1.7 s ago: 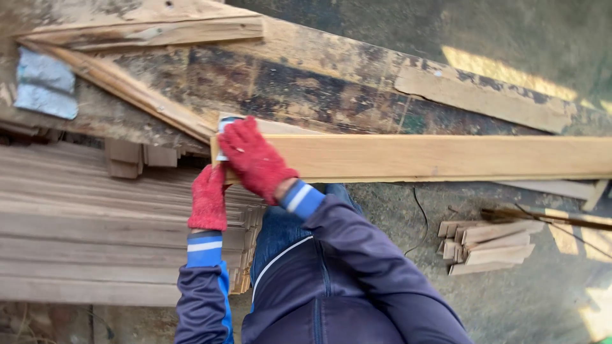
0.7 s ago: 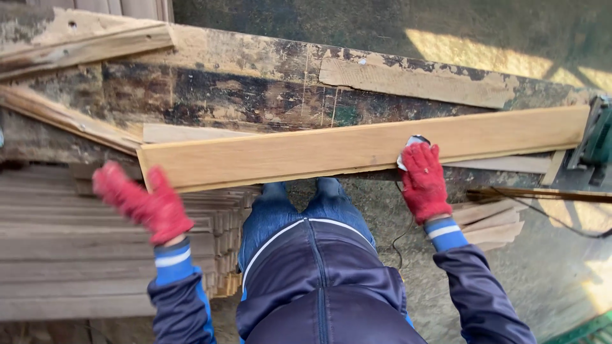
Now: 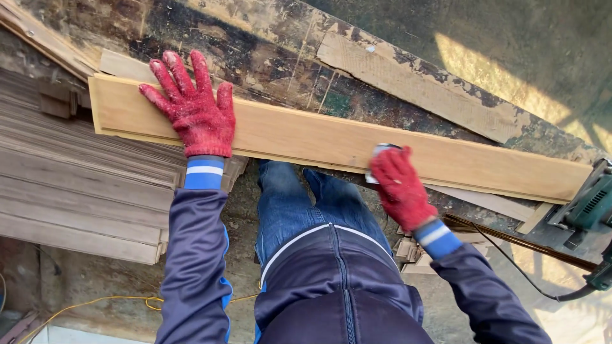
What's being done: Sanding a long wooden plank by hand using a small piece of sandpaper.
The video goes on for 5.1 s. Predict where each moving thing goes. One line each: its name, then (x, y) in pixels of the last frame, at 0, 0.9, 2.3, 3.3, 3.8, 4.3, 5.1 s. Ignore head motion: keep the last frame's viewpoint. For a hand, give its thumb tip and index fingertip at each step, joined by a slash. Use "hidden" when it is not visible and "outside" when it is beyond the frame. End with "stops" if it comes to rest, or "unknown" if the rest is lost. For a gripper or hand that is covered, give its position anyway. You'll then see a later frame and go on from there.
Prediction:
long light wooden plank: (337, 143) (330, 140) (374, 141) (414, 142) (398, 140) (386, 137) (371, 144)
small piece of sandpaper: (382, 161) (309, 159) (387, 163) (464, 172) (515, 170) (335, 99) (187, 84)
left hand: (229, 82)/(193, 50) (226, 86)/(191, 54) (261, 89)/(231, 53) (354, 100)/(333, 66) (342, 104)/(325, 66) (293, 140)/(249, 92) (295, 175)/(295, 146)
right hand: (372, 185)/(364, 161) (318, 177)/(293, 158) (382, 171)/(380, 155) (460, 181)/(455, 162) (507, 181)/(512, 168) (323, 113)/(328, 95) (185, 110)/(180, 92)

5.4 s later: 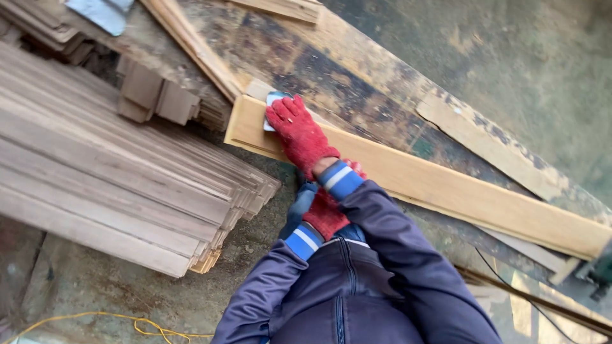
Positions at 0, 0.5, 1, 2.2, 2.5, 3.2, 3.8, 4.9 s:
long light wooden plank: (413, 180) (406, 172) (413, 173) (405, 180) (423, 180) (451, 183) (446, 187) (466, 188)
small piece of sandpaper: (277, 111) (314, 133) (341, 131) (437, 177) (542, 211) (486, 216) (551, 221) (532, 195)
left hand: (337, 182)/(353, 172) (365, 193)/(357, 173) (364, 188)/(361, 174) (398, 186)/(367, 144) (417, 184)/(392, 140) (455, 177)/(457, 158) (456, 182)/(436, 169) (484, 181)/(479, 150)
right hand: (282, 142)/(270, 110) (304, 146)/(302, 138) (334, 146)/(331, 134) (430, 188)/(435, 175) (521, 212)/(531, 202) (484, 223)/(492, 208) (536, 226)/(550, 218) (531, 195)/(539, 184)

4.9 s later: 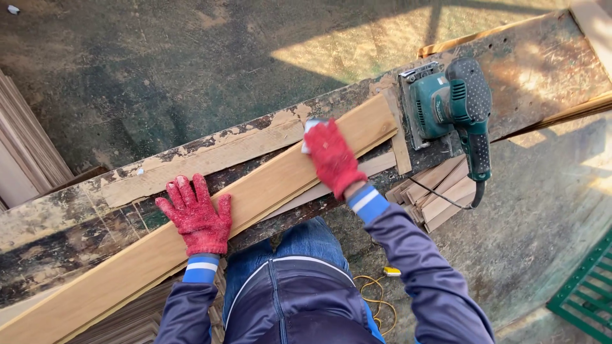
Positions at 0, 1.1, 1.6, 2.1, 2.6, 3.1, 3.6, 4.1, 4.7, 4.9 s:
long light wooden plank: (206, 225) (188, 234) (182, 232) (196, 218) (205, 221) (207, 221) (209, 214) (193, 229) (187, 233) (187, 232)
small piece of sandpaper: (314, 136) (239, 184) (228, 190) (343, 154) (331, 171) (381, 139) (370, 148) (304, 183) (266, 206) (304, 181)
left hand: (227, 195)/(196, 175) (210, 197)/(185, 180) (215, 197)/(180, 177) (214, 194)/(185, 174) (217, 195)/(188, 176) (215, 197)/(187, 176) (213, 197)/(186, 177) (211, 199)/(182, 180) stops
right hand: (315, 136)/(309, 121) (242, 197)/(231, 184) (235, 193)/(224, 181) (347, 157)/(344, 140) (331, 177)/(324, 167) (362, 154)/(362, 147) (358, 160)/(357, 147) (308, 192)/(292, 187) (281, 208)/(258, 208) (310, 189)/(291, 187)

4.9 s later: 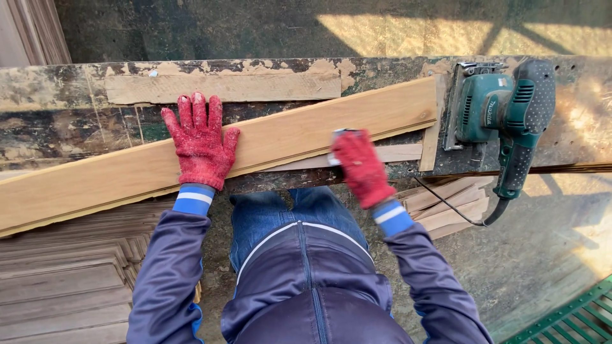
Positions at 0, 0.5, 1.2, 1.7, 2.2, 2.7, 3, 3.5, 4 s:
long light wooden plank: (203, 157) (215, 149) (221, 150) (165, 161) (179, 157) (165, 158) (171, 157) (187, 162) (160, 160)
small piece of sandpaper: (341, 146) (364, 139) (426, 131) (389, 100) (225, 136) (214, 122) (271, 114) (360, 95) (368, 102)
left hand: (239, 129)/(216, 98) (239, 130)/(218, 97) (238, 130)/(219, 98) (196, 147)/(154, 125) (172, 181)/(131, 160) (169, 179)/(134, 159) (168, 180)/(134, 161) (180, 178)/(127, 177) (175, 171)/(118, 161)
right hand: (344, 157)/(327, 147) (367, 147)/(355, 134) (405, 141)/(411, 129) (373, 114)/(375, 99) (228, 151)/(216, 139) (214, 137)/(209, 123) (269, 129)/(266, 117) (358, 104)/(357, 93) (353, 116)/(355, 103)

